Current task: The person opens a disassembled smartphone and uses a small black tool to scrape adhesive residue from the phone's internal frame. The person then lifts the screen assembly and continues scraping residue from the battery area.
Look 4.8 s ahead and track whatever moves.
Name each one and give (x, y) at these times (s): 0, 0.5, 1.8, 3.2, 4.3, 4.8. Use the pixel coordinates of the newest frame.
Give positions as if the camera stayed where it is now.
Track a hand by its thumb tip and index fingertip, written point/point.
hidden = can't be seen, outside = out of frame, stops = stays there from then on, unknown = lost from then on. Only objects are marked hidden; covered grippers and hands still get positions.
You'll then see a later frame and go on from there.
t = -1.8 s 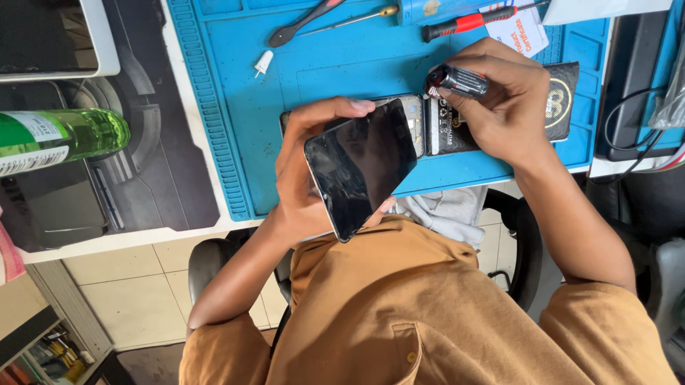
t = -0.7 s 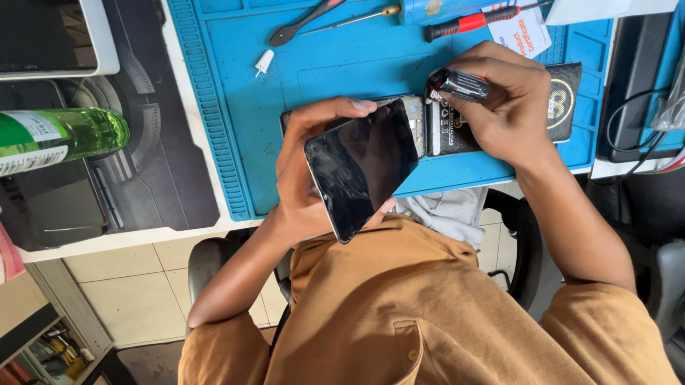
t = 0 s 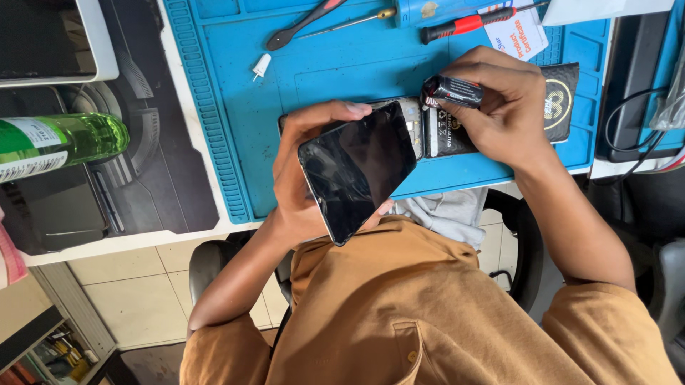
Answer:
cracked black phone screen assembly: (356, 171) (355, 171) (353, 173) (346, 168) stops
small black adhesive tube with nozzle: (453, 92) (449, 95) (446, 109) (441, 127) (436, 141) (437, 140)
left hand: (394, 200)/(356, 134) (394, 200)/(353, 133) (394, 205)/(353, 133) (387, 198)/(342, 121) (384, 200)/(339, 127) (384, 203)/(338, 129)
right hand: (438, 102)/(439, 85) (436, 106)/(437, 88) (433, 116)/(431, 102) (438, 134)/(433, 118) (436, 147)/(430, 129) (436, 145)/(430, 130)

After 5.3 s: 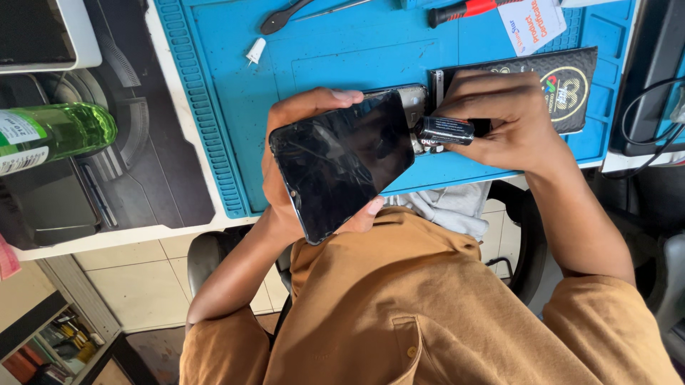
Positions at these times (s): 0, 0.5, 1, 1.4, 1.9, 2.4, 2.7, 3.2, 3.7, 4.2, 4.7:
small black adhesive tube with nozzle: (443, 130) (444, 128) (460, 106) (450, 118) (456, 108) (458, 104) (459, 103) (456, 106) (462, 89) (464, 85) (471, 75)
right hand: (442, 135)/(439, 119) (441, 130)/(438, 114) (446, 115)/(452, 104) (447, 124)/(444, 108) (443, 116)/(446, 100) (443, 108)/(445, 95) (443, 106)/(446, 93) (445, 108)/(448, 98) (448, 98)/(450, 86) (448, 92)/(453, 84) (453, 83)/(459, 75)

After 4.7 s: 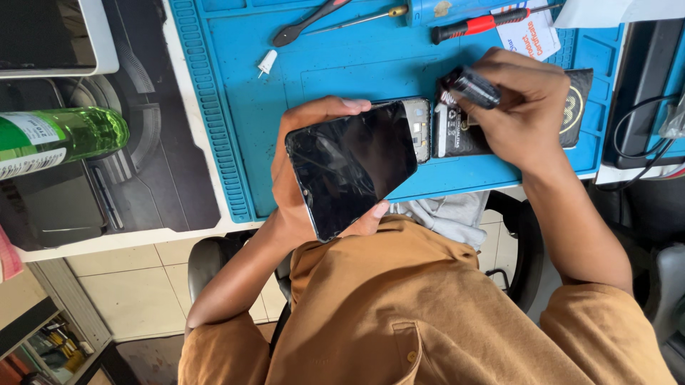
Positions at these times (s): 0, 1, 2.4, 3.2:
small black adhesive tube with nozzle: (470, 88) (470, 86) (605, 39) (547, 52)
flat black printed package: (512, 113) (512, 113) (522, 88) (532, 87)
right hand: (453, 94)/(458, 87) (449, 89)/(455, 83) (602, 47)/(573, 47) (573, 87)/(570, 54)

